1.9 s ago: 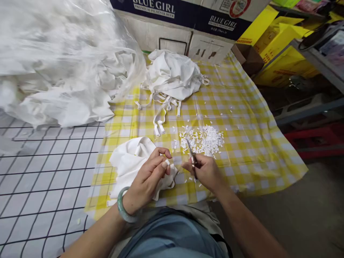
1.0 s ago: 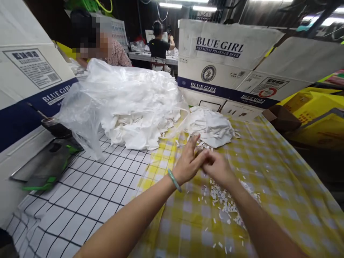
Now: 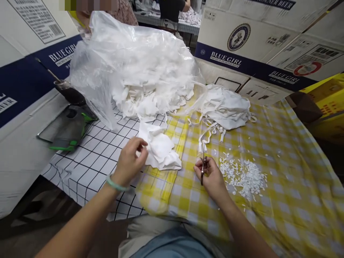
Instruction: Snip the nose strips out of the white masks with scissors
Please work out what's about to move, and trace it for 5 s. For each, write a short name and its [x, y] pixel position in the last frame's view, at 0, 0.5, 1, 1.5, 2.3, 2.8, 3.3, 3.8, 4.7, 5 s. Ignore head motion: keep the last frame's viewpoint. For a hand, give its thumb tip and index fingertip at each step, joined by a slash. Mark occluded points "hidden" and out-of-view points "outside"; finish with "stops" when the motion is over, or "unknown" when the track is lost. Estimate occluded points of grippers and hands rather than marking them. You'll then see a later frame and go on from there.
metal scissors: [203, 163] [205, 164] [203, 167] [203, 156] [196, 169] [196, 141] [196, 168] [201, 190] [205, 190] [225, 193]
white cloth mask: [160, 147] [166, 152] [178, 165] [185, 176] [178, 175] [193, 178] [185, 177] [189, 174] [188, 171] [194, 171]
left hand: [147, 145]/[149, 145] [173, 164]/[174, 165] [187, 155]/[189, 158] [169, 168]/[175, 164] [179, 152]/[174, 163] [186, 172]/[188, 184] [185, 165]/[193, 179] [192, 179]/[199, 191] [200, 181]/[203, 194] [225, 179]/[224, 193]
right hand: [192, 165]/[198, 162] [193, 165]/[201, 163] [186, 172]/[196, 166] [190, 178]/[195, 171] [183, 172]/[192, 168] [184, 154]/[185, 150] [183, 177]/[195, 174] [190, 206]/[209, 203] [197, 199]/[212, 203] [216, 197]/[235, 210]

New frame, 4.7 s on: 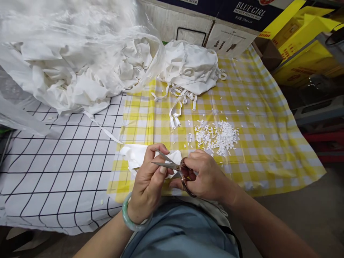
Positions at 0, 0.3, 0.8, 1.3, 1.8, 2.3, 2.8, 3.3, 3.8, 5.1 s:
metal scissors: [179, 168] [201, 162] [212, 145] [162, 146] [128, 119] [164, 158] [170, 164] [171, 163] [197, 154] [191, 109]
white cloth mask: [148, 159] [144, 158] [171, 163] [157, 160] [154, 159] [160, 156] [162, 156] [159, 154] [147, 158] [194, 73]
left hand: [165, 164]/[171, 177] [195, 151]/[196, 165] [152, 147]/[157, 151] [134, 149]/[134, 149] [111, 171]/[125, 177] [143, 154]/[151, 169] [153, 160]/[158, 174] [156, 161]/[164, 170] [188, 147]/[189, 160] [97, 88]/[102, 90]
right hand: [171, 180]/[188, 178] [193, 169]/[211, 174] [201, 153]/[211, 154] [150, 150]/[157, 146] [105, 142]/[120, 134] [156, 175]/[172, 165] [164, 182]/[181, 173] [164, 177]/[181, 174] [187, 159]/[203, 167] [181, 118]/[192, 114]

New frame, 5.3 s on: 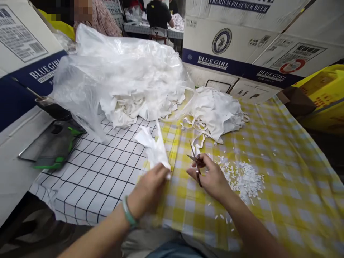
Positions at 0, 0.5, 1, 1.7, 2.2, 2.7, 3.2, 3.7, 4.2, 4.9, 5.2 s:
metal scissors: [196, 161] [196, 172] [173, 178] [178, 171] [197, 181] [193, 192] [197, 200] [195, 199] [203, 200] [230, 190] [204, 178]
white cloth mask: [154, 149] [170, 181] [161, 167] [161, 169] [168, 170] [168, 169] [171, 168] [171, 168] [174, 167] [176, 177] [170, 186]
left hand: [163, 172]/[170, 172] [161, 159]/[165, 160] [133, 191]/[134, 190] [174, 183]/[174, 189] [173, 182]/[180, 191] [181, 185]/[187, 195] [182, 189]/[189, 198] [185, 190]/[191, 199] [194, 189]/[199, 200] [183, 197]/[181, 205] [175, 151]/[179, 154]
right hand: [187, 167]/[195, 164] [189, 178]/[197, 174] [161, 190]/[166, 181] [177, 180]/[177, 171] [176, 191]/[185, 182] [185, 205]/[197, 194] [187, 213]/[204, 214] [186, 212]/[204, 214] [194, 204]/[212, 214] [213, 189]/[220, 187] [191, 179]/[199, 177]

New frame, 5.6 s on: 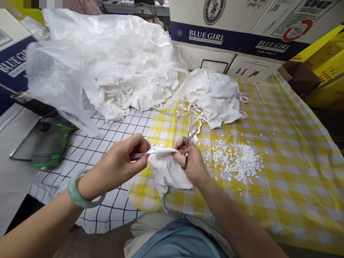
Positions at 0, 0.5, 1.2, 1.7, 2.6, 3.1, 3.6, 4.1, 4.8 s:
metal scissors: [187, 143] [157, 122] [159, 145] [186, 178] [188, 179] [213, 176] [172, 175] [240, 103] [174, 145]
white cloth mask: [168, 168] [158, 170] [158, 184] [174, 179] [175, 177] [165, 178] [167, 169] [214, 95] [214, 95]
left hand: [151, 155]/[145, 155] [131, 165]/[153, 171] [145, 158]/[153, 169] [171, 170]/[172, 185] [176, 171]/[181, 185] [200, 169]/[200, 183] [166, 167]/[169, 163] [149, 94]/[144, 89] [120, 149]/[122, 147]
right hand: [169, 152]/[176, 147] [143, 146]/[148, 138] [144, 161]/[155, 156] [176, 192]/[196, 188] [177, 188]/[197, 190] [204, 178]/[219, 190] [175, 174]/[173, 167] [223, 104]/[233, 102] [164, 151]/[171, 146]

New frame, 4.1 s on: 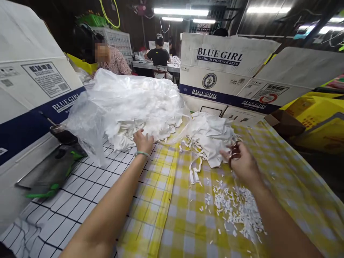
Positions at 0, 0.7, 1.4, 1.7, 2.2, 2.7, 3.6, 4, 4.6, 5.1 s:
metal scissors: [234, 151] [177, 187] [190, 176] [162, 216] outside [171, 186] [166, 209] [182, 240] [200, 238] [199, 235]
white cloth mask: hidden [137, 188] [137, 188] [138, 186] [135, 189] [144, 206] [146, 201] [145, 217] [158, 208] [159, 206]
left hand: [158, 134]/[155, 129] [125, 187]/[126, 185] [142, 234]/[155, 244] [146, 222]/[151, 225] [158, 200]/[165, 198] [147, 223]/[146, 238] [128, 226]/[135, 237] [159, 209]/[165, 223] [187, 221]/[192, 236] [188, 224]/[195, 232]
right hand: [220, 150]/[229, 149] [167, 193]/[174, 187] [177, 180]/[182, 176] [166, 221]/[166, 214] outside [159, 197]/[165, 187] [166, 202]/[165, 202] [160, 246]/[172, 236] [186, 257]/[207, 257] [187, 251]/[207, 254]

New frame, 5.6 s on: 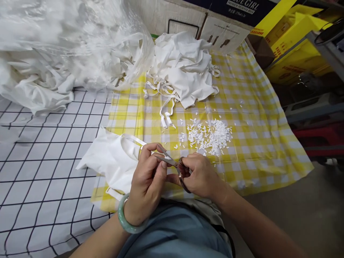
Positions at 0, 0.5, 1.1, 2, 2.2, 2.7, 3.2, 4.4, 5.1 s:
metal scissors: [178, 166] [212, 141] [132, 125] [108, 128] [102, 128] [160, 160] [164, 166] [204, 156] outside
white cloth mask: [113, 159] [119, 159] [98, 160] [92, 184] [89, 183] [100, 165] [111, 164] [135, 157] [168, 8]
left hand: [164, 161]/[171, 169] [166, 160]/[171, 171] [59, 157]/[46, 167] [75, 176]/[87, 179] [83, 185]/[102, 189] [128, 159]/[141, 165] [144, 162]/[153, 173] [171, 155]/[173, 167] [162, 13]/outside
right hand: [168, 175]/[187, 177] [194, 150]/[197, 150] [129, 133]/[133, 132] [84, 164]/[105, 148] [77, 166]/[95, 149] [148, 178]/[168, 169] [155, 183]/[174, 177] [190, 164]/[203, 168] [192, 18]/[205, 18]

